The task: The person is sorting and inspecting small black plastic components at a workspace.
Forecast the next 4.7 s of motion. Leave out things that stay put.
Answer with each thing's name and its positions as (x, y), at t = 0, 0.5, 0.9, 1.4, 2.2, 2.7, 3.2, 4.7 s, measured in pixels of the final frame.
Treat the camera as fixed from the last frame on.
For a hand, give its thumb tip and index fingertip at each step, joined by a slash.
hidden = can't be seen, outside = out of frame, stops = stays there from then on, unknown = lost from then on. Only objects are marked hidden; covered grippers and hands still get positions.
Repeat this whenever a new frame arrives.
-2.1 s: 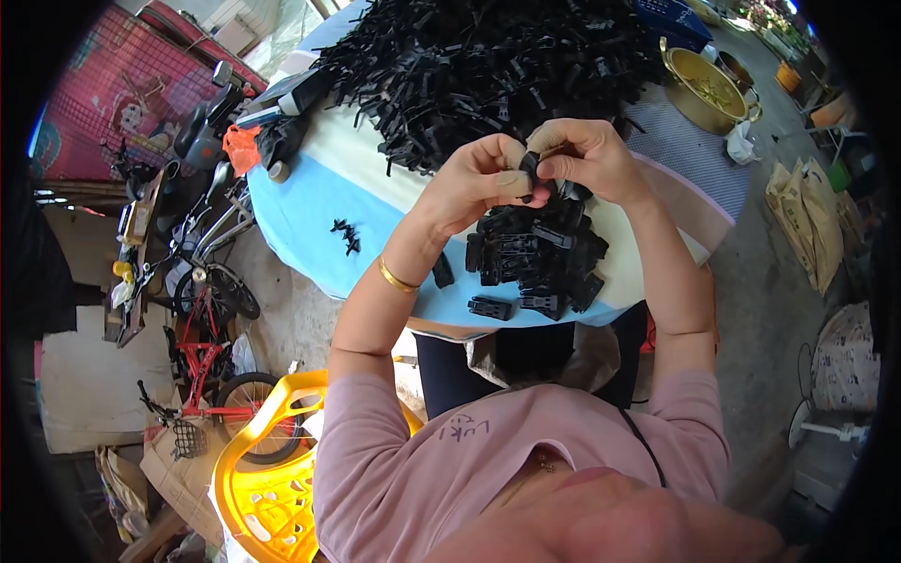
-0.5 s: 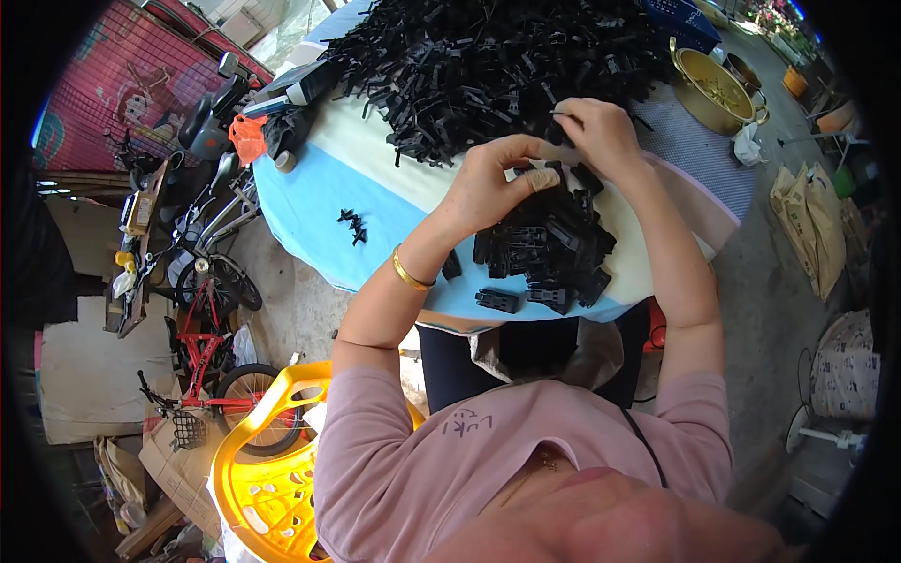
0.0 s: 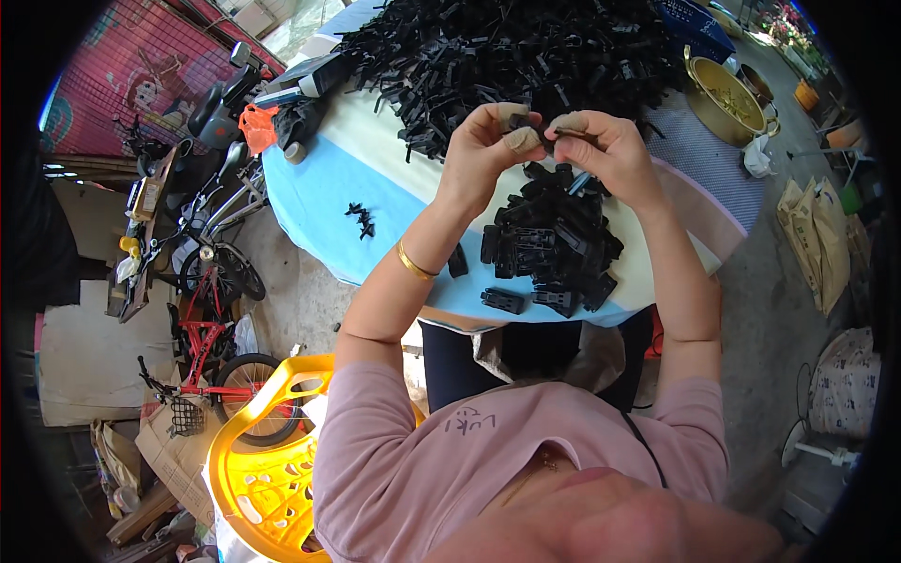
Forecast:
black plastic component: (522, 127) (532, 133) (534, 139) (536, 142) (544, 136) (565, 150) (537, 130) hidden
thin brass metal strips: (574, 134) (565, 137) hidden hidden hidden hidden hidden (592, 116)
left hand: (532, 134)/(529, 115) (541, 149)/(541, 114) (542, 153)/(541, 121) (544, 159)/(543, 129) (549, 158)/(533, 109) (544, 172)/(547, 138) (538, 144)/(527, 138) (577, 210)/(588, 193)
right hand: (557, 145)/(549, 133) (551, 147)/(549, 138) (560, 138)/(551, 139) (560, 147)/(555, 150) (559, 142)/(557, 130) (578, 129)/(569, 118) (571, 132)/(560, 129) (579, 124)/(589, 106)

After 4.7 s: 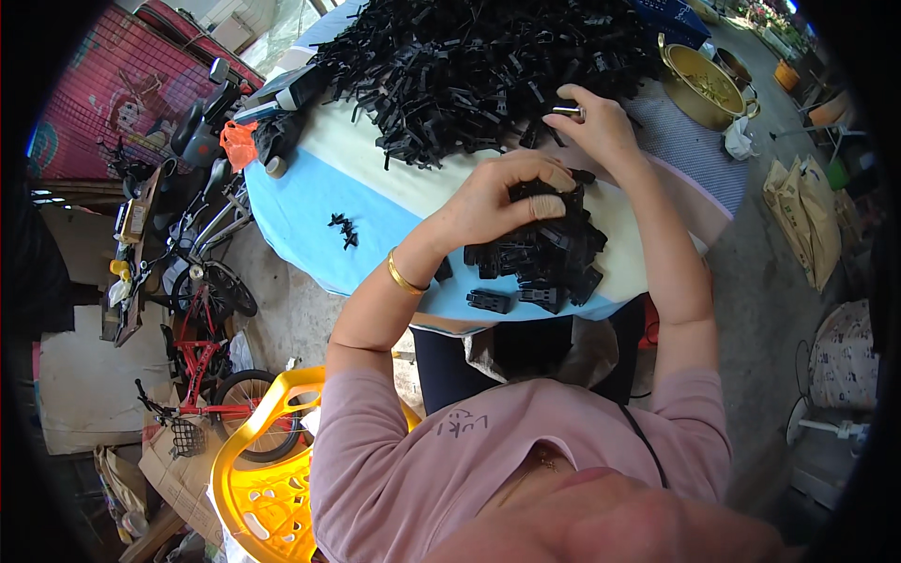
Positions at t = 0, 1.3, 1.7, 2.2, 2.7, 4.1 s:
thin brass metal strips: (566, 111) hidden hidden hidden (542, 135) hidden
left hand: (555, 206)/(565, 188) (511, 142)/(506, 121) (507, 145)/(504, 124) (484, 126)/(496, 99) (527, 158)/(528, 120) (548, 202)/(554, 164)
right hand: (553, 119)/(563, 101) (537, 128)/(530, 131) (527, 138)/(524, 146) (533, 142)/(535, 133) (527, 144)/(532, 134) (543, 145)/(529, 127)

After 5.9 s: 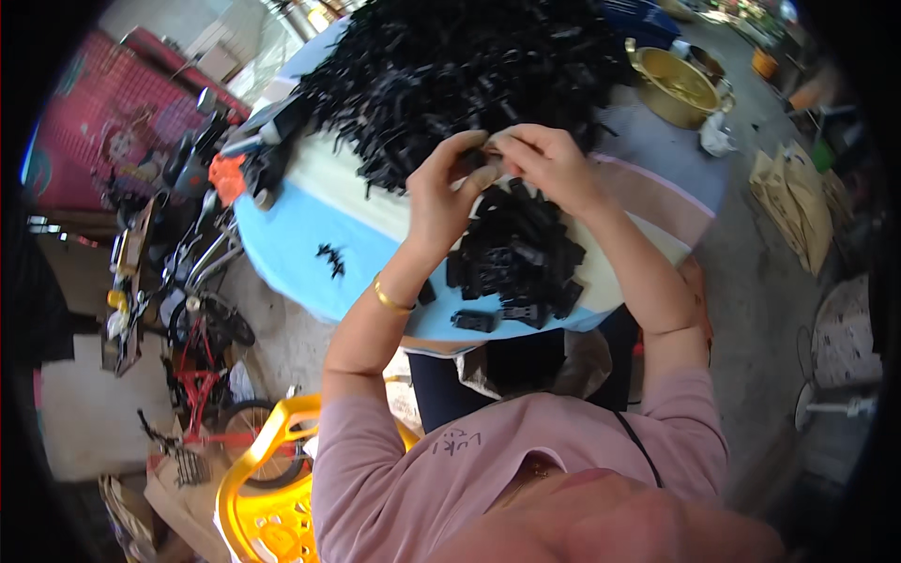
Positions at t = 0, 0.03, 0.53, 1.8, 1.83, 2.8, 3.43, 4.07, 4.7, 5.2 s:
black plastic component: (474, 158) (475, 156) (510, 175) (487, 160) (484, 162) (489, 155) (489, 152) (463, 147) (498, 164) (485, 159)
left hand: (492, 175)/(479, 139) (489, 176)/(473, 135) (498, 215)/(496, 141) (500, 176)/(492, 151) (502, 177)/(494, 152) (503, 184)/(483, 126) (492, 170)/(482, 141) (454, 141)/(460, 118) (509, 179)/(507, 140) (495, 173)/(488, 144)
right hand: (503, 152)/(498, 153) (496, 153)/(493, 149) (509, 159)/(507, 150) (521, 147)/(522, 146) (531, 138)/(535, 133) (501, 166)/(501, 163) (504, 157)/(500, 163) (508, 160)/(503, 152) (508, 151)/(507, 146) (504, 159)/(494, 166)

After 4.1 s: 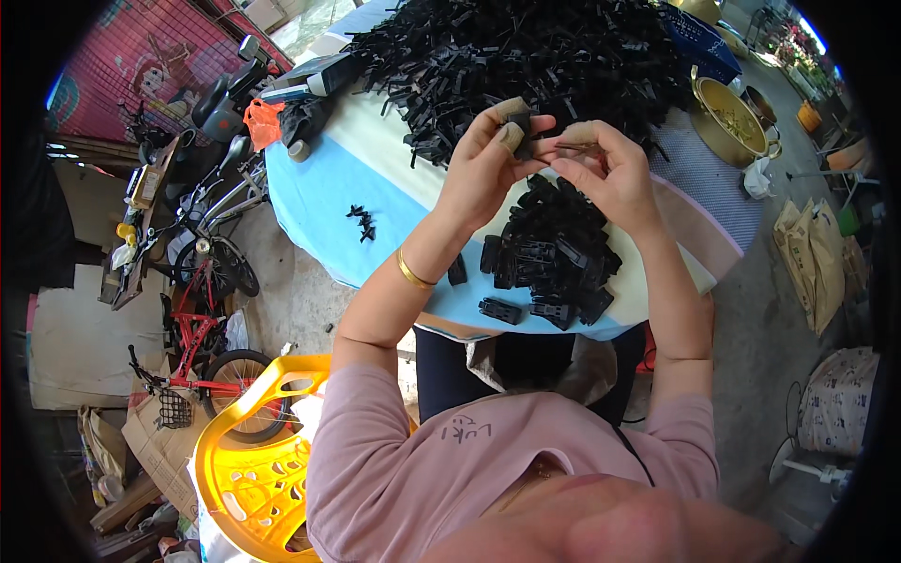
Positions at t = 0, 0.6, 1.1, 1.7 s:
black plastic component: (521, 135) (553, 159) (541, 151) (541, 176)
left hand: (514, 127)/(523, 106) (561, 175)/(566, 137) (549, 166)/(547, 137) (547, 188)/(561, 167)
right hand: (564, 157)/(561, 148) (565, 148)/(565, 143) (559, 155)/(547, 160) (731, 130)/(728, 118)

